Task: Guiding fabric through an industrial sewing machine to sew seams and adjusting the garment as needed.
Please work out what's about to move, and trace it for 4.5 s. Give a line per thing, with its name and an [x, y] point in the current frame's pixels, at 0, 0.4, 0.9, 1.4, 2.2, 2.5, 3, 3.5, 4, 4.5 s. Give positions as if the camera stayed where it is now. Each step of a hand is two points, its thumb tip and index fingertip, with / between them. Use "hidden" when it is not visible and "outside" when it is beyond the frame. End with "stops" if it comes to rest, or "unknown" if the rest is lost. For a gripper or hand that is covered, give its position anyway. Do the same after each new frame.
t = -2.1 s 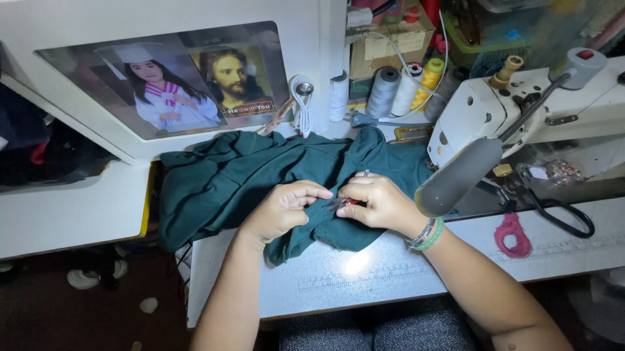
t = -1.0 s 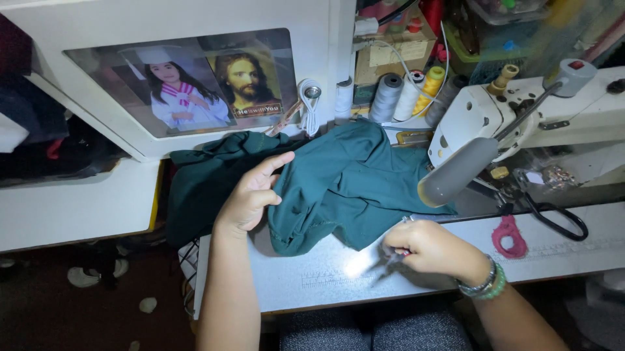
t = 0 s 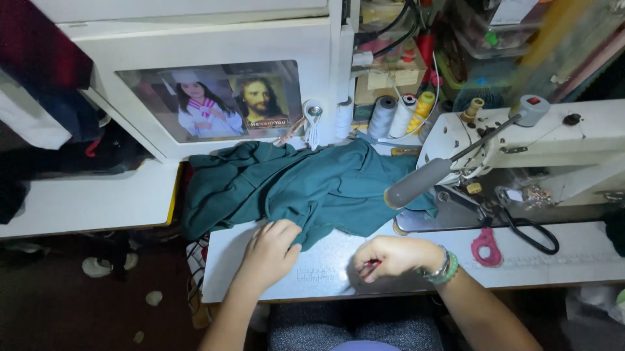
red thread snips: [369, 265] [355, 213] [381, 237] [373, 240] [373, 240] [373, 240] [333, 240] [335, 231] [336, 222] [332, 249]
left hand: [296, 247]/[301, 234] [275, 287]/[284, 290] [333, 288]/[326, 254] [337, 284]/[342, 261] [351, 251]/[361, 227] [325, 222]/[338, 206] [281, 239]/[280, 240] [264, 221]/[285, 208] [280, 232]/[286, 225] [296, 230]/[297, 232]
right hand: [366, 283]/[363, 276] [350, 212]/[343, 201] [378, 246]/[376, 245] [384, 270]/[358, 253] [411, 272]/[386, 261] [379, 270]/[356, 259] [342, 251]/[326, 247] [351, 211]/[338, 204] [337, 232]/[326, 228] [328, 257]/[330, 254]

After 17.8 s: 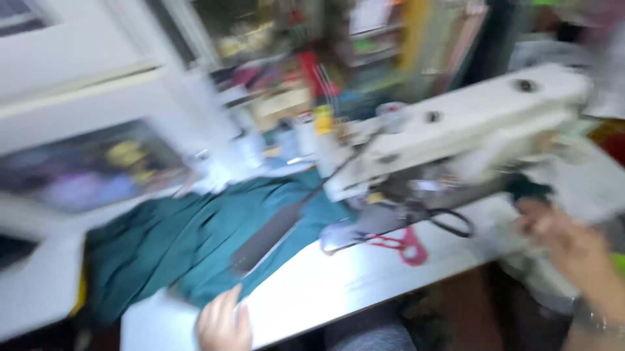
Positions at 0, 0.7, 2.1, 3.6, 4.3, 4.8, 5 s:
dark green garment: [210, 239] [187, 268] [195, 268] [194, 262] [184, 288] outside [173, 349]
left hand: [233, 307]/[234, 291] [181, 338]/[149, 325] outside/[257, 338] [235, 311]/[234, 319] [63, 301]/[81, 281] outside [197, 339]/[180, 340]
right hand: [561, 232]/[528, 232] [238, 252]/[241, 252] [270, 270]/[266, 262] [259, 258]/[265, 256] [259, 330]/[257, 278] outside outside

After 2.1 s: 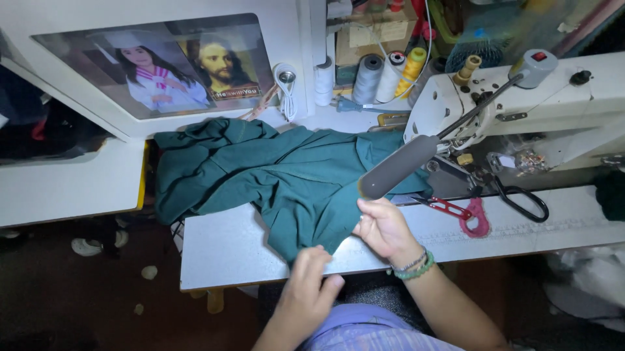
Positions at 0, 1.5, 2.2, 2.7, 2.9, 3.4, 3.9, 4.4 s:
dark green garment: [288, 180] [289, 174] [283, 194] [180, 255] [266, 243] [276, 235] [240, 260] [294, 227]
left hand: [336, 277]/[333, 258] [325, 229]/[319, 236] [191, 171]/[203, 159] [195, 244]/[177, 236] [282, 241]/[267, 238] [190, 223]/[166, 222] [53, 159]/[27, 174] [332, 173]/[319, 150]
right hand: [354, 203]/[352, 195] [341, 190]/[347, 190] [336, 253]/[342, 206] [289, 280]/[293, 278] [317, 281]/[327, 268] [350, 226]/[350, 191] [430, 348]/[427, 338] [475, 206]/[493, 184]

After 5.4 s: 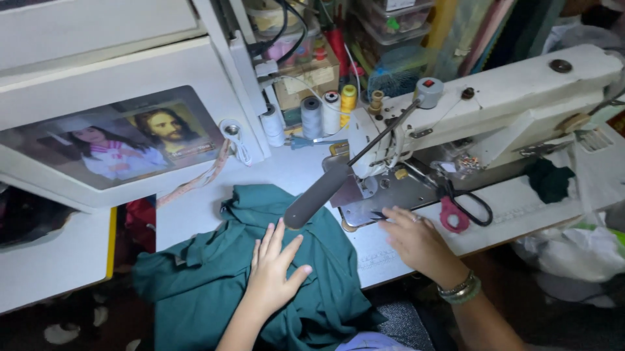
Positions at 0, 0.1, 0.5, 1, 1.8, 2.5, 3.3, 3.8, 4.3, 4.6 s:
dark green garment: [259, 278] [261, 277] [252, 272] [270, 270] [264, 278] [277, 281] [269, 260] [278, 260] [270, 271] [271, 267]
red thread snips: [383, 216] [390, 212] [416, 206] stops
left hand: [304, 264]/[298, 236] [275, 253]/[273, 236] [241, 226]/[241, 205] [232, 182]/[231, 178] [278, 239]/[282, 231] [302, 200]/[307, 192] [298, 209]/[298, 196] [292, 209]/[296, 209] [287, 187]/[288, 210] [302, 206]/[283, 213]
right hand: [395, 235]/[384, 221] [402, 232]/[386, 219] [330, 274]/[336, 265] [393, 254]/[388, 245] [327, 245]/[326, 244] [313, 200]/[310, 194] [301, 192]/[298, 180] [438, 170]/[439, 169] [437, 165]/[434, 161] [440, 155]/[442, 151]

